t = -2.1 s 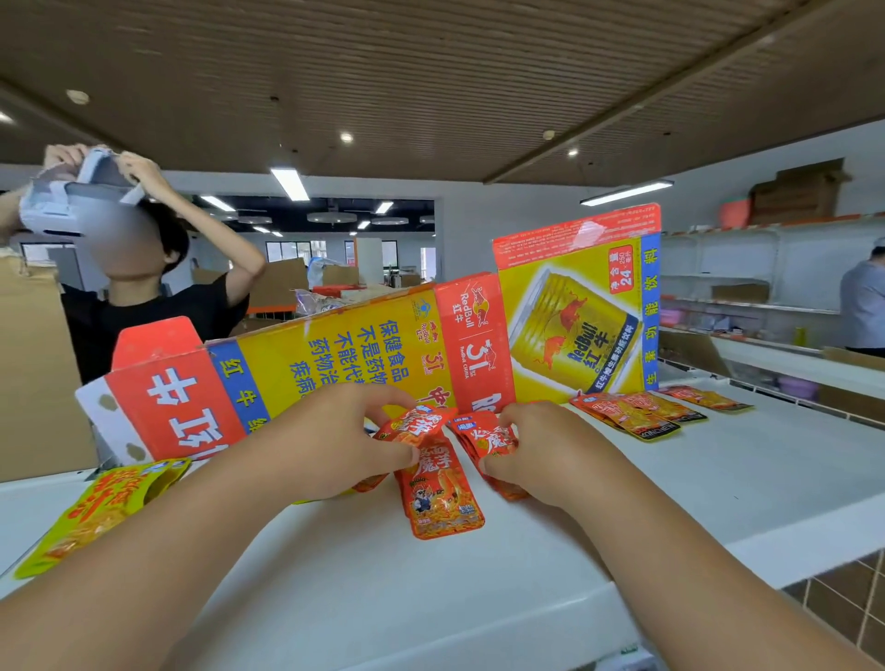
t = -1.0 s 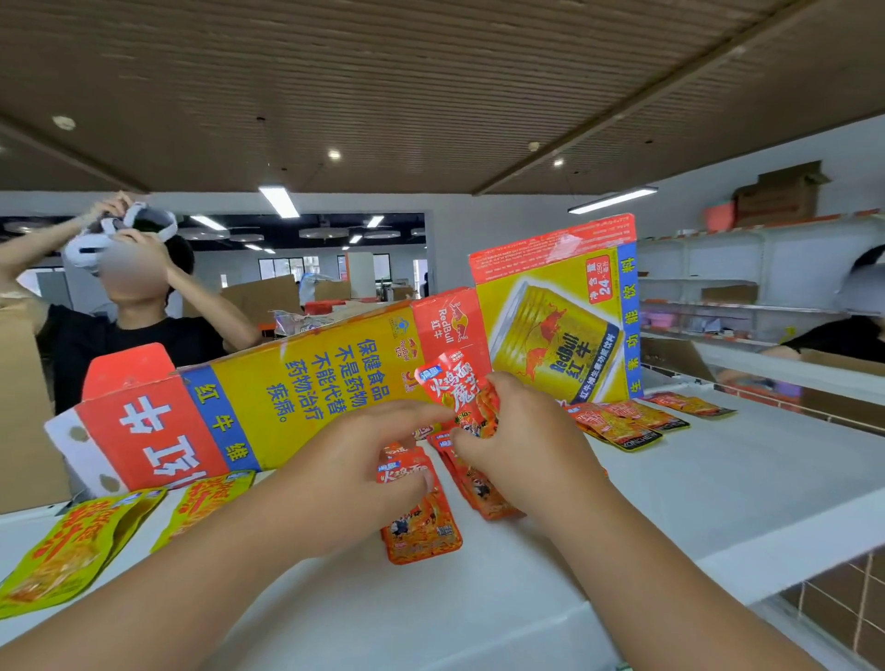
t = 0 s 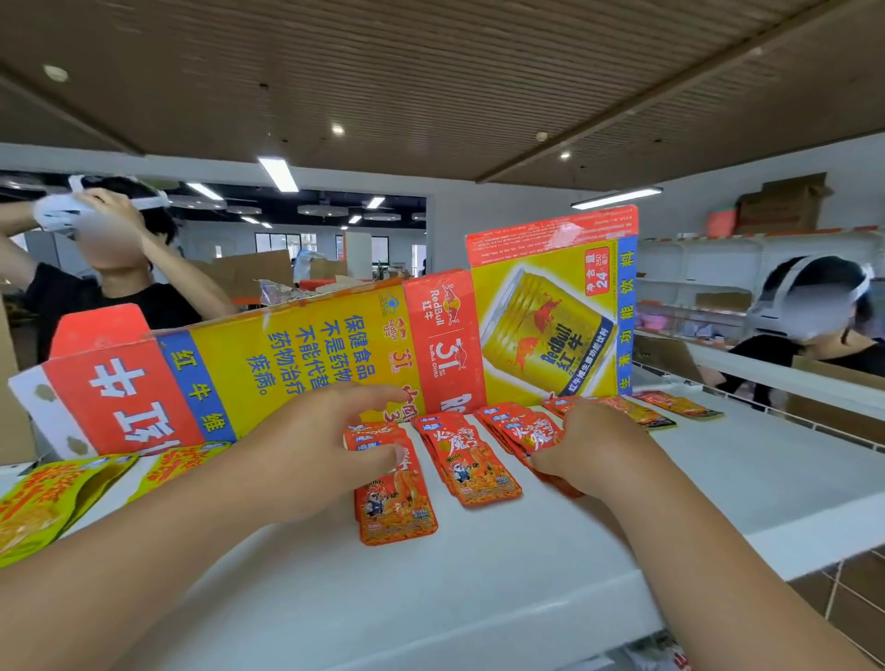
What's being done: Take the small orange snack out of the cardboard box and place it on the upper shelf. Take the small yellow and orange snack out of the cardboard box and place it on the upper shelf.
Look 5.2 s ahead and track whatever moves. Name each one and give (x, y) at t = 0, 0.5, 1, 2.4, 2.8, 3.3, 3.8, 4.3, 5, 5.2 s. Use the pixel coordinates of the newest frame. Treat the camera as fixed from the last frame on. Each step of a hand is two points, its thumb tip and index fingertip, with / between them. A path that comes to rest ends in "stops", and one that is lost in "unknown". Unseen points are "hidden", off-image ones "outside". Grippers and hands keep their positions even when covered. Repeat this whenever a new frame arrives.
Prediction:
left hand: (403, 441)/(409, 381) (404, 447)/(412, 389) (400, 450)/(412, 395) outside outside outside outside outside outside outside
right hand: (530, 450)/(566, 446) (526, 451)/(567, 451) (529, 431)/(567, 424) outside outside outside outside outside outside outside

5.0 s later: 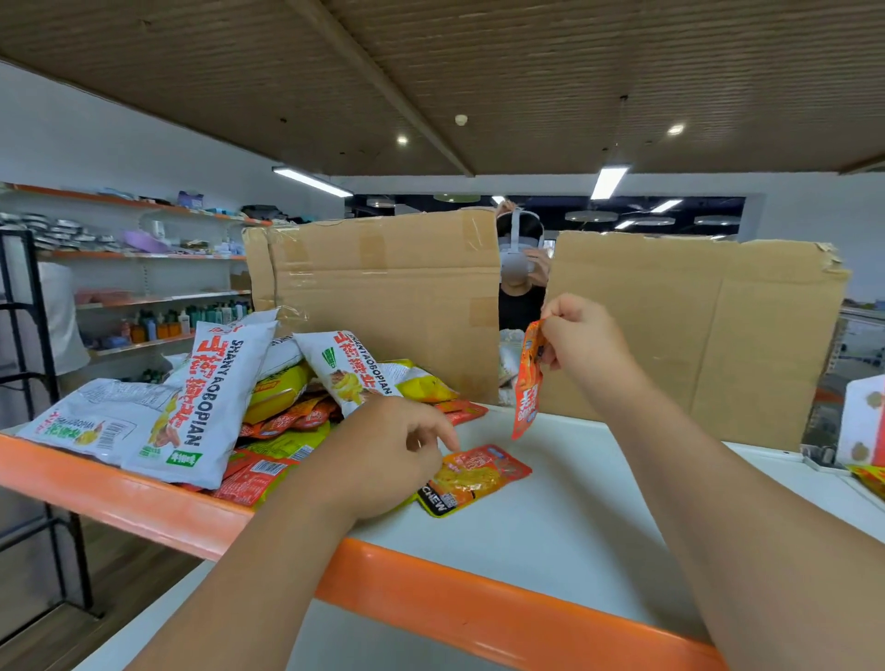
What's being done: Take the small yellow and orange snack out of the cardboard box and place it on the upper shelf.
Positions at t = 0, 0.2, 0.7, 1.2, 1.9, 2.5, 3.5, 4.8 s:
small orange snack packet: (527, 379) (539, 387) (560, 459) (568, 467) (596, 465) (853, 453) outside outside
yellow and orange snack packet with black end: (472, 479) (476, 477) (464, 471) (461, 472) (497, 466) (673, 427) outside outside
left hand: (430, 446)/(461, 449) (476, 487)/(480, 462) (480, 491)/(473, 445) (479, 486)/(465, 453) (500, 478)/(501, 458) (686, 441)/(692, 419) outside outside
right hand: (557, 331)/(545, 332) (553, 332)/(547, 341) (577, 441)/(525, 444) (540, 474)/(569, 445) (575, 468)/(572, 442) (812, 455)/(819, 418) outside outside

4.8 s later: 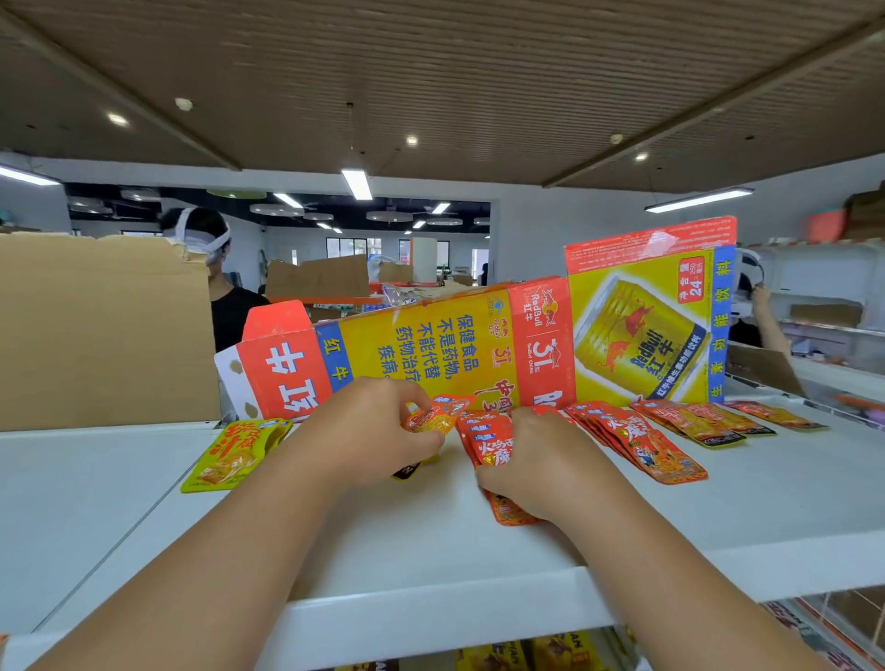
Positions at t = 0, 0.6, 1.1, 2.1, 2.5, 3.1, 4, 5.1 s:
small orange snack packet: (498, 463) (516, 457) stops
yellow and orange snack packet with black end: (429, 426) (435, 415) (494, 396) (734, 377) (854, 375) (779, 389) (742, 425) (741, 430)
left hand: (443, 427)/(432, 403) (453, 421)/(439, 390) (450, 429)/(484, 416) (524, 410)/(540, 379) (682, 397)/(688, 371) (718, 418)/(716, 402) (741, 453)/(735, 440) (739, 454)/(724, 445)
right hand: (476, 464)/(508, 435) (472, 430)/(471, 423) (468, 421)/(499, 379) (691, 394)/(714, 373) (815, 397)/(827, 394) (736, 382)/(772, 384) (703, 412)/(736, 414) (705, 414)/(736, 415)

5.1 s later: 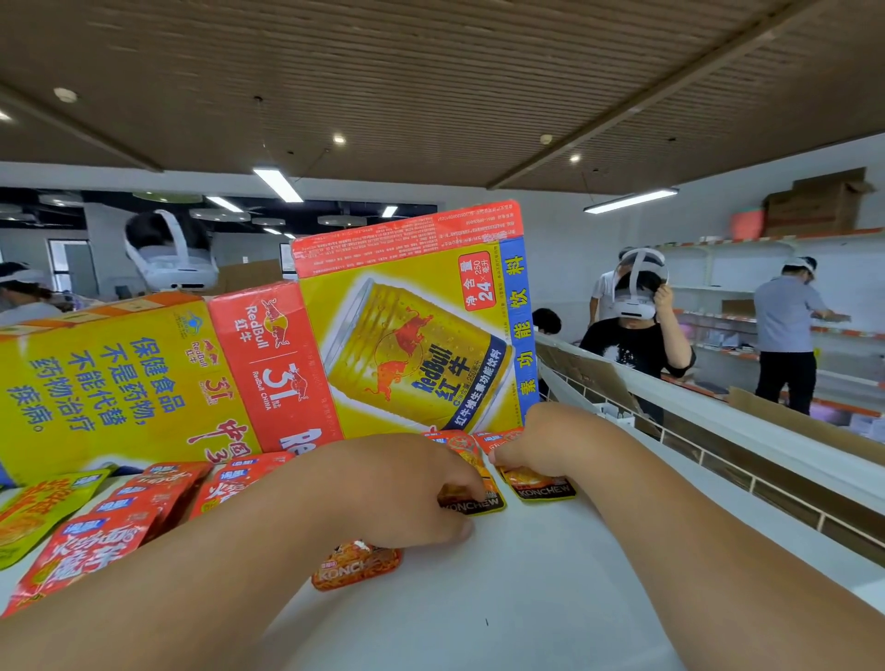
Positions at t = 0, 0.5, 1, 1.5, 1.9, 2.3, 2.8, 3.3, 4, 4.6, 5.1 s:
left hand: (474, 518)/(478, 500) (476, 517)/(484, 492) (457, 452)/(473, 418) (448, 435)/(458, 390) (286, 407)/(305, 347) outside unknown
right hand: (488, 451)/(529, 449) (484, 437)/(526, 442) (499, 414)/(531, 419) (460, 401)/(463, 378) (329, 385)/(336, 343) outside unknown

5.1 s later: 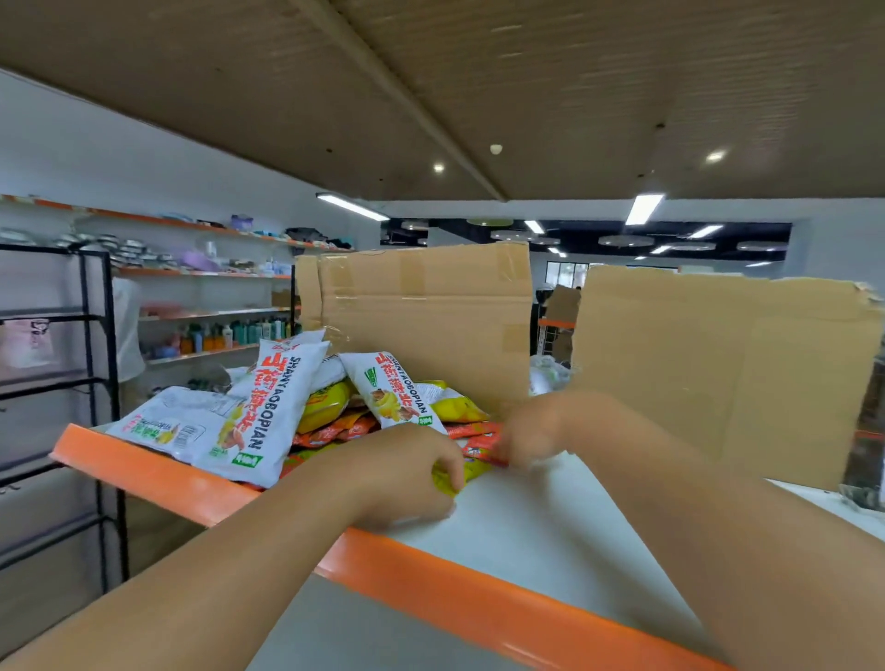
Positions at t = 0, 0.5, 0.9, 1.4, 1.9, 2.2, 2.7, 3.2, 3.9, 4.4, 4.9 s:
small yellow-green snack packet: (456, 475) (494, 429) (491, 454) (495, 463) (498, 461) (494, 461) (541, 438) outside outside outside outside
small orange snack packet: (480, 445) (580, 488) (585, 464) (570, 484) (588, 482) (590, 480) (636, 415) outside outside outside outside
left hand: (456, 503)/(464, 486) (491, 433)/(500, 428) (476, 447)/(484, 425) (504, 475)/(489, 450) (501, 480)/(493, 456) (501, 481)/(498, 445) (542, 462)/(548, 415) outside outside outside outside
right hand: (522, 456)/(533, 456) (568, 507)/(569, 473) (577, 450)/(571, 458) (572, 470)/(557, 465) (571, 497)/(572, 472) (579, 492)/(574, 461) (638, 430)/(642, 407) outside outside outside outside

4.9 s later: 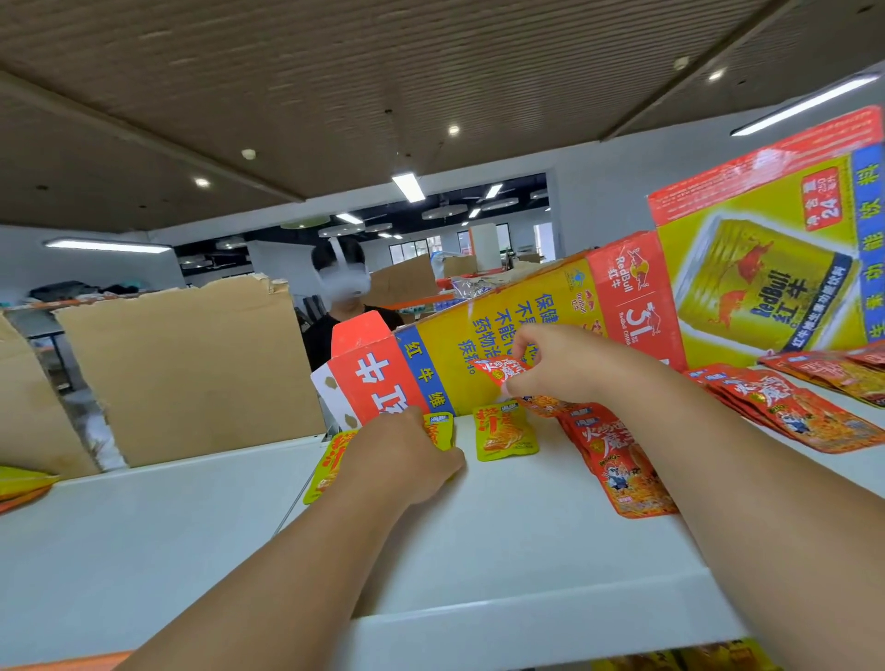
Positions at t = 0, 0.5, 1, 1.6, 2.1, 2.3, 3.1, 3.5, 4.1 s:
small yellow-green snack packet: (434, 436) (415, 429) stops
small orange snack packet: (520, 383) (524, 384) (543, 364) (696, 412) (692, 420) (692, 419) (694, 422) (708, 434) (708, 434)
left hand: (455, 445)/(424, 435) (456, 400)/(431, 390) (500, 413)/(485, 383) (612, 406)/(606, 390) (595, 394)/(592, 384) (601, 399)/(596, 387) (600, 402)/(597, 390) (602, 403)/(601, 391) (607, 415)/(613, 405)
right hand: (500, 389)/(517, 364) (501, 385)/(518, 363) (528, 367)/(547, 347) (686, 420)/(713, 406) (682, 439)/(709, 418) (683, 439)/(712, 419) (682, 442)/(715, 424) (695, 403)/(731, 400) (692, 396)/(713, 390)

